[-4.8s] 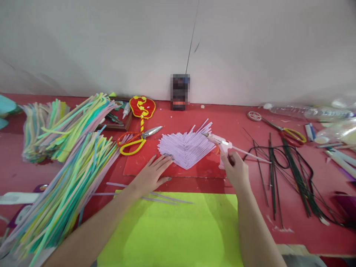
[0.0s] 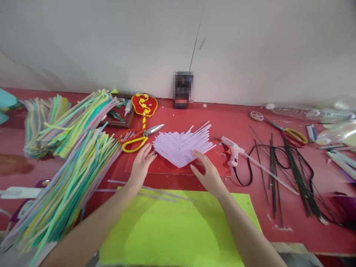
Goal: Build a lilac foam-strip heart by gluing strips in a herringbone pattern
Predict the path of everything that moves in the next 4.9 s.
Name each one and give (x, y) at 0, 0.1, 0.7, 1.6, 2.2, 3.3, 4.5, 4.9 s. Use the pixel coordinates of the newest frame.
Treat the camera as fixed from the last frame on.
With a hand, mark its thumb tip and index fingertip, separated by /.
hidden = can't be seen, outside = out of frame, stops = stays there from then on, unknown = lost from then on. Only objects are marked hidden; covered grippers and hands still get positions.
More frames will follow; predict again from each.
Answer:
single lilac strip: (153, 190) (153, 190) (153, 190) (196, 161) (193, 166) (190, 163) (189, 161) (183, 161)
left hand: (154, 153)/(151, 143) (154, 154)/(151, 145) (165, 168)/(172, 162) (169, 174)/(174, 172) (169, 172)/(169, 172) (169, 161)/(171, 159) (170, 165)/(174, 163) (171, 165)/(176, 161)
right hand: (193, 166)/(192, 155) (198, 164)/(195, 156) (184, 177)/(185, 178) (210, 162)/(208, 165) (198, 164)/(197, 162) (189, 163)/(187, 164) (190, 162)/(188, 163) (186, 162)/(182, 162)

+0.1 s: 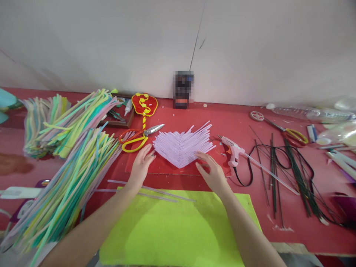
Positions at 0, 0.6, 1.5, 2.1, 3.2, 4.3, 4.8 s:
single lilac strip: (153, 190) (153, 190) (197, 161) (194, 166) (191, 163) (189, 162) (183, 161)
left hand: (154, 154)/(152, 145) (165, 168)/(172, 162) (170, 174)/(174, 172) (169, 172)/(169, 172) (170, 161)/(172, 159) (171, 165)/(174, 163) (171, 165)/(176, 161)
right hand: (198, 164)/(195, 156) (184, 178)/(185, 179) (210, 162)/(208, 165) (199, 164)/(197, 162) (190, 163)/(187, 164) (191, 162)/(188, 163) (186, 162)/(183, 162)

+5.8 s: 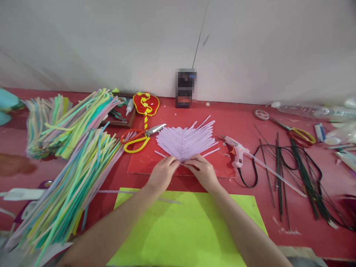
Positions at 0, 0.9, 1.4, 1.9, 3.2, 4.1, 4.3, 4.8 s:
left hand: (177, 165)/(180, 165) (178, 165)/(181, 164) (180, 166)/(181, 167) (182, 173)/(183, 173) (176, 162)/(178, 161) (178, 162)/(175, 146) stops

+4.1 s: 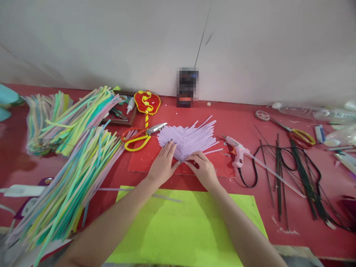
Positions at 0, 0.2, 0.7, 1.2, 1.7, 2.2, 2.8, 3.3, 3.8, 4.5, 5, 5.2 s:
left hand: (178, 161)/(176, 145) (178, 160)/(177, 145) (178, 160)/(177, 146) (173, 158)/(176, 155) (176, 162)/(178, 161) (177, 162)/(179, 161) (181, 164)/(179, 164) (181, 162)/(180, 165) (180, 163)/(181, 165) (177, 164)/(181, 163) (174, 160)/(176, 160) (174, 160)/(176, 160)

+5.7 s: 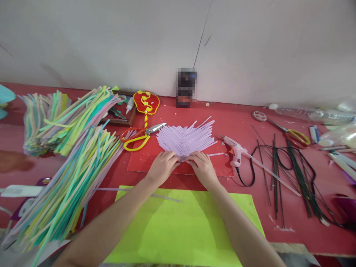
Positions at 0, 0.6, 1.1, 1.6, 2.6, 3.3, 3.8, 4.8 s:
left hand: (179, 163)/(179, 163) (180, 165)/(179, 164) (179, 167)/(179, 169) (180, 166)/(180, 167) (178, 161)/(178, 159) (177, 161)/(179, 155) (173, 159)/(177, 154) (159, 152)/(164, 146)
right hand: (188, 160)/(186, 161) (186, 163)/(184, 164) (189, 165)/(184, 168) (192, 163)/(186, 165) (192, 158)/(187, 160) (190, 160)/(185, 156) (187, 162)/(182, 159) (191, 148)/(184, 146)

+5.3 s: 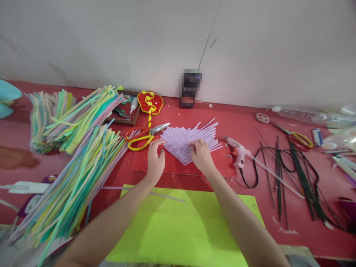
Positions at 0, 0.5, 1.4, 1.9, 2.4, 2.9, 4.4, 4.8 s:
left hand: (161, 151)/(166, 144) (160, 151)/(164, 143) (161, 151)/(165, 143) (160, 151)/(165, 143) (161, 151)/(165, 143) (161, 151)/(164, 143) (161, 150)/(164, 143) (158, 150)/(160, 137)
right hand: (195, 148)/(188, 146) (194, 130)/(187, 130) (179, 123)/(183, 128) (178, 124)/(182, 129) (178, 124)/(184, 130) (179, 124)/(184, 130) (193, 132)/(192, 133) (219, 147)/(219, 145)

